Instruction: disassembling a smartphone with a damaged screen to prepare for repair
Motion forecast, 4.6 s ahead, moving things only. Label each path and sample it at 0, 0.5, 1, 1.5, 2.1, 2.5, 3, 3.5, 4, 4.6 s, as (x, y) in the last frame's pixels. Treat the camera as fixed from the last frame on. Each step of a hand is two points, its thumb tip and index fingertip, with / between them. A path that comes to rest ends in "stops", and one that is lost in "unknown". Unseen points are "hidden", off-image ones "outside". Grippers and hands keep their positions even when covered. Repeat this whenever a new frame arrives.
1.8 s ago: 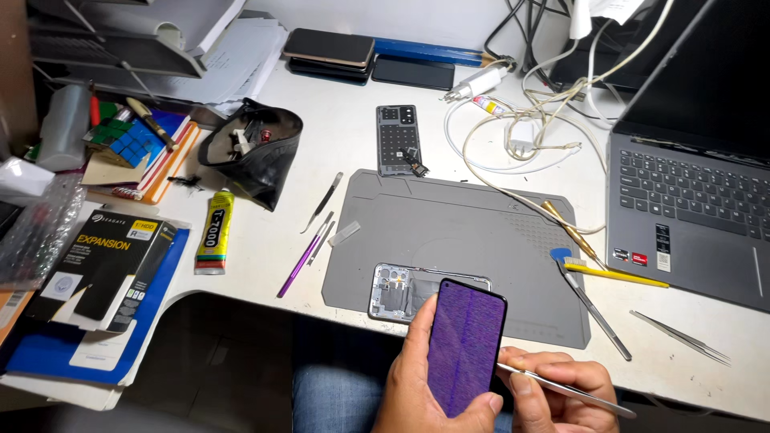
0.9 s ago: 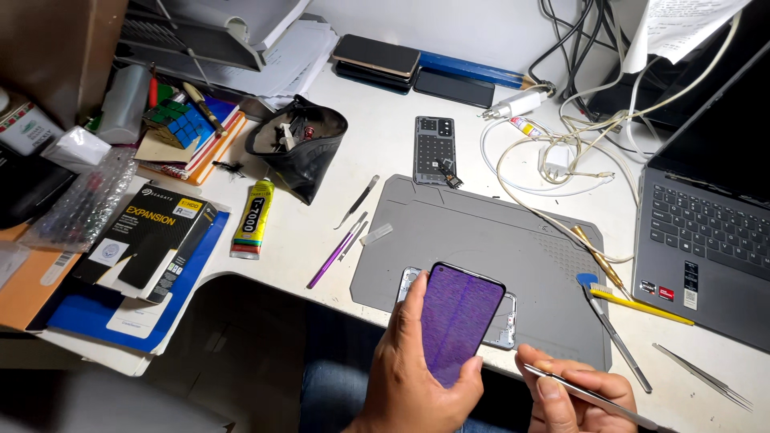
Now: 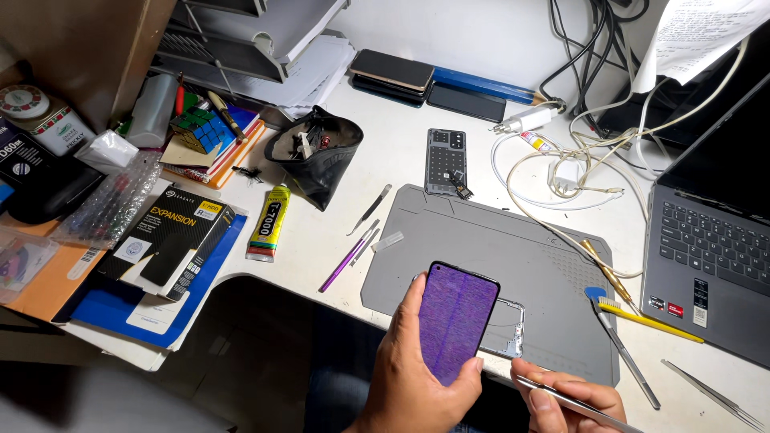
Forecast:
smartphone with damaged screen: (456, 321) (458, 321) (461, 318) (461, 319) (461, 322) (447, 336) (435, 331) (441, 327) (455, 306) (456, 298)
dark metal tweezers: (582, 407) (581, 406) (582, 404) (588, 404) (587, 406) (569, 343) (573, 319) (588, 336) stops
off-white charging cable: (533, 216) (533, 216) (533, 216) (533, 216) (533, 216) (533, 216) (533, 216) (533, 216) (536, 220) (552, 213)
left hand: (473, 360)/(417, 278) (468, 358)/(420, 276) (446, 321)/(436, 270) (452, 319)/(443, 284) (452, 318)/(446, 284) (439, 310)/(461, 292) (419, 294)/(478, 298) (425, 292)/(488, 298) (434, 287)/(487, 288) (436, 274)/(493, 282)
right hand: (539, 393)/(556, 390) (537, 393)/(557, 391) (543, 392)/(560, 387) (562, 397)/(552, 389) (567, 401)/(548, 391) (575, 341)/(573, 329) (600, 312)/(598, 300) (648, 210)/(633, 207) (631, 199)/(605, 190) (639, 190)/(633, 190)

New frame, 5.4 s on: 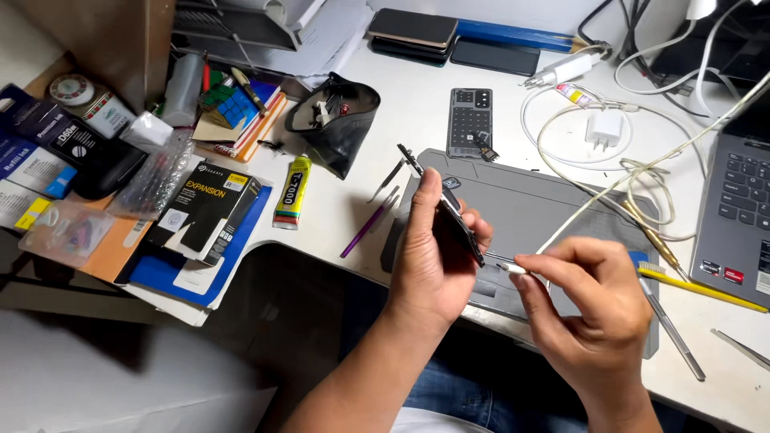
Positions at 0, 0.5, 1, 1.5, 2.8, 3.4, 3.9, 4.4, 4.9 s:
smartphone with damaged screen: (444, 208) (431, 207) (437, 205) (428, 206) (481, 201) (449, 202) (455, 209) stops
off-white charging cable: (608, 190) (597, 196) (612, 222) (615, 226) (590, 210) (579, 211) stops
left hand: (430, 170)/(439, 192) (420, 172)/(428, 192) (431, 180)/(435, 193) (440, 201)/(422, 182) (472, 239)/(448, 184) (445, 240)/(421, 186) (447, 248)/(426, 192) stops
right hand: (522, 267)/(524, 258) (512, 262)/(507, 262) (502, 267)/(502, 275) (497, 276)/(504, 288) (549, 286)/(565, 247) (514, 290)/(526, 262) (513, 288)/(519, 274) stops

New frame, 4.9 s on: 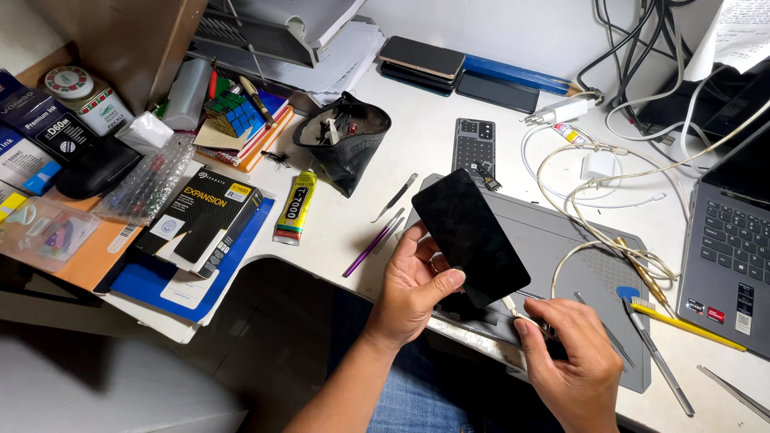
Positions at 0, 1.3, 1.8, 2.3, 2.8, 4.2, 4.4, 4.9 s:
smartphone with damaged screen: (470, 237) (458, 227) (460, 226) (465, 228) (494, 270) (524, 277) (526, 277) (547, 274)
off-white charging cable: (584, 244) (583, 244) (598, 241) (603, 239) (599, 241) (597, 240) (597, 241) (609, 237)
left hand: (462, 275)/(441, 217) (452, 264)/(428, 218) (456, 265)/(427, 214) (471, 268)/(436, 218) (507, 307)/(464, 261) (471, 194)/(481, 187) (510, 182)/(509, 189) (520, 187)/(523, 194)
right hand: (524, 316)/(528, 307) (530, 316)/(538, 299) (644, 332)/(646, 302) (605, 334)/(628, 311) (578, 308)/(571, 269) (593, 283)/(561, 280) (596, 285)/(565, 280) (618, 279)/(585, 270)

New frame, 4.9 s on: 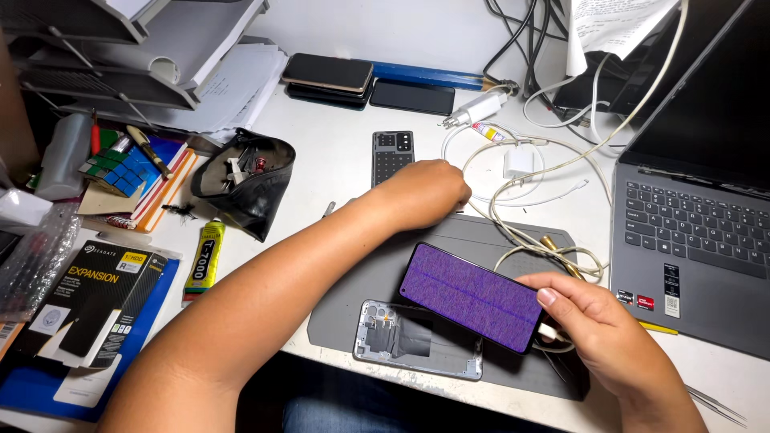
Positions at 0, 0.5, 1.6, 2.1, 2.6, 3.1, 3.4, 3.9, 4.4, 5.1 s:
smartphone with damaged screen: (472, 296) (475, 299) (475, 298) (488, 299) (488, 294) (502, 286) (503, 286) (504, 287) (526, 287) (538, 289)
off-white charging cable: (526, 248) (525, 248) (522, 248) (526, 251) (527, 250) (529, 249) (529, 252) (528, 251) (533, 245) (559, 253)
left hand: (439, 202)/(445, 208) (456, 198)/(456, 206) (451, 193)/(451, 198) (426, 176)/(428, 175) (382, 166)/(376, 175) (368, 313)/(377, 276) (352, 385)/(374, 306) (353, 365)/(373, 302) (345, 353)/(372, 315) (347, 332)/(368, 330)
right hand: (539, 293)/(509, 285) (545, 295)/(515, 287) (547, 298)/(518, 286) (562, 300)/(530, 288) (561, 295)/(532, 286) (576, 294)/(549, 278) (576, 296)/(550, 278) (576, 296)/(551, 281) (602, 298)/(576, 281) (612, 299)/(588, 285)

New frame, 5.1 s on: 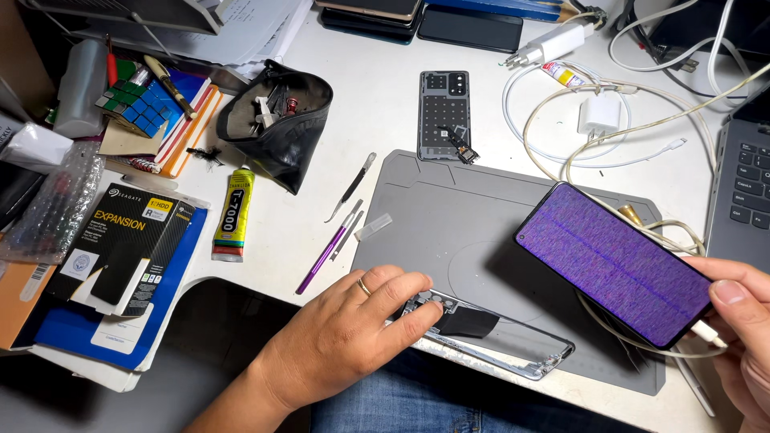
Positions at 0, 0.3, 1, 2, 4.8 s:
silver phone midframe: (487, 333) (487, 331) (481, 324) (477, 319) (478, 304)
left hand: (407, 304)/(433, 305) (406, 303)/(433, 304) (400, 302)/(424, 299) (400, 320)/(424, 292) (390, 319)/(418, 288)

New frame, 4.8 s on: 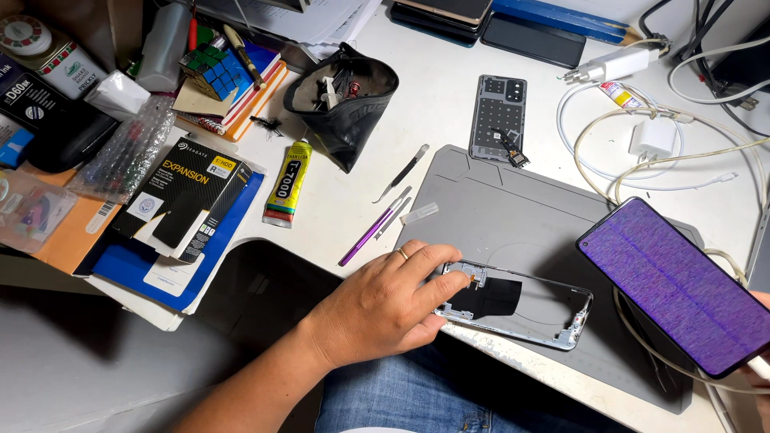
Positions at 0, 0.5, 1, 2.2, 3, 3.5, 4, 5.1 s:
smartphone with damaged screen: hidden hidden (692, 291) (677, 291) (661, 282) (638, 272) (617, 263) (502, 259)
silver phone midframe: (513, 304) (526, 306) (512, 259) (512, 95) (514, 96) (512, 101) (509, 92) (516, 114)
off-white charging cable: hidden hidden (615, 194) (627, 187) (627, 179) (625, 184) (624, 189) (657, 270)
left hand: (427, 305)/(462, 278) (444, 297)/(467, 281) (434, 286)/(450, 236) (467, 118)/(472, 80) (468, 119)/(473, 77) (467, 123)/(471, 81) (462, 119)/(466, 67) (522, 298)/(512, 234)

